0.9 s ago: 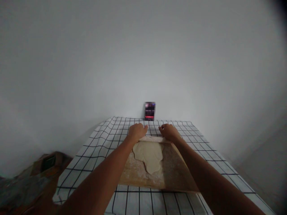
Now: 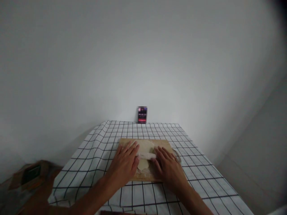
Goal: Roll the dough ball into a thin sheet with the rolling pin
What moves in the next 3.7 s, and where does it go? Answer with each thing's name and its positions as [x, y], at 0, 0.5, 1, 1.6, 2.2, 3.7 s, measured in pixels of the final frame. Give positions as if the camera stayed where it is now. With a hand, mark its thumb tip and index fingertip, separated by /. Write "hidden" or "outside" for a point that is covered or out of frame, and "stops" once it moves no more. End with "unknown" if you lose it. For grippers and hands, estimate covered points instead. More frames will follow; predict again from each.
floured wooden rolling pin: [147, 156] [146, 144] [144, 138] [145, 142] [143, 154] [145, 143]
left hand: [138, 155]/[140, 146] [141, 134]/[136, 139] [138, 125]/[135, 130] [137, 134]/[138, 137] [136, 155]/[139, 147] [138, 138]/[138, 138]
right hand: [154, 157]/[153, 150] [152, 133]/[153, 136] [151, 129]/[152, 133] [151, 136]/[151, 140] [151, 152]/[149, 149] [151, 140]/[152, 142]

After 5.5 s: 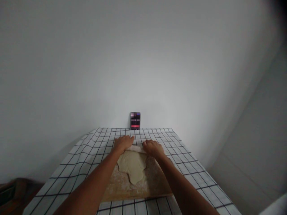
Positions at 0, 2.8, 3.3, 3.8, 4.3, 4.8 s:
floured wooden rolling pin: [137, 149] [137, 160] [137, 152] [137, 151] [137, 159] [133, 183]
left hand: [134, 136]/[131, 141] [128, 156]/[126, 149] [130, 138]/[130, 138] [131, 140]/[130, 141] [129, 152]/[129, 152] [121, 191]/[126, 178]

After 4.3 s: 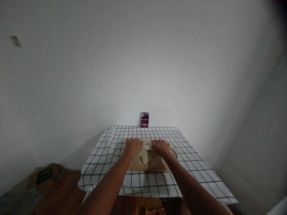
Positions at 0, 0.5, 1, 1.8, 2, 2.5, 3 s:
floured wooden rolling pin: [148, 148] [146, 161] [146, 154] [147, 156] [148, 154] [147, 158] [148, 153]
left hand: [141, 142]/[141, 142] [138, 164]/[141, 157] [140, 146]/[139, 142] [141, 144]/[140, 141] [144, 141]/[142, 139] [140, 153]/[139, 146] [146, 139]/[145, 139]
right hand: [154, 145]/[154, 144] [154, 166]/[153, 157] [153, 153]/[152, 153] [155, 154]/[153, 154] [157, 153]/[154, 152] [158, 152]/[156, 152] [158, 151]/[156, 149]

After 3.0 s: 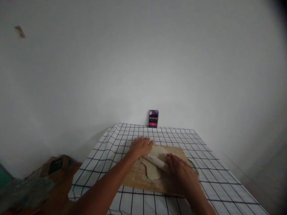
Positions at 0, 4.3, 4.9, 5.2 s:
right hand: [170, 161]/[166, 157] [167, 163]/[177, 171] [166, 151]/[170, 162] [167, 150]/[169, 161]

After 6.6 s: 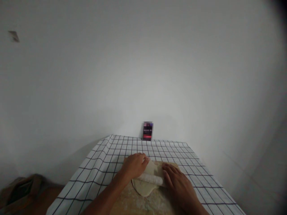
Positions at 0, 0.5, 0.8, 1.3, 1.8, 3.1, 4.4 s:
floured wooden rolling pin: [152, 179] [152, 176] [152, 172] [152, 176] [152, 170] [153, 169] [154, 180]
left hand: [149, 157]/[146, 162] [148, 156]/[145, 162] [147, 154]/[144, 160] [148, 158]/[145, 162] [144, 158]/[143, 160] [145, 157]/[143, 160] [144, 172]/[146, 162]
right hand: [165, 173]/[161, 170] [162, 163]/[160, 164] [159, 157]/[160, 162] [164, 166]/[160, 165] [160, 160]/[160, 162] [160, 156]/[160, 163] [163, 176]/[160, 170]

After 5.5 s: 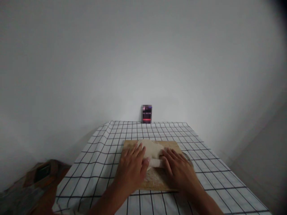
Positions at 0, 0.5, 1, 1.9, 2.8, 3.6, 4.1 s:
floured wooden rolling pin: [154, 162] [153, 152] [152, 148] [153, 145] [151, 144] [152, 144] [154, 141]
left hand: [147, 160]/[146, 149] [147, 142]/[145, 138] unknown
right hand: [164, 160]/[161, 153] [158, 141]/[156, 142] [157, 135]/[158, 140] [158, 132]/[160, 139] [159, 134]/[159, 137] [161, 139]/[161, 143] [158, 131]/[162, 137]

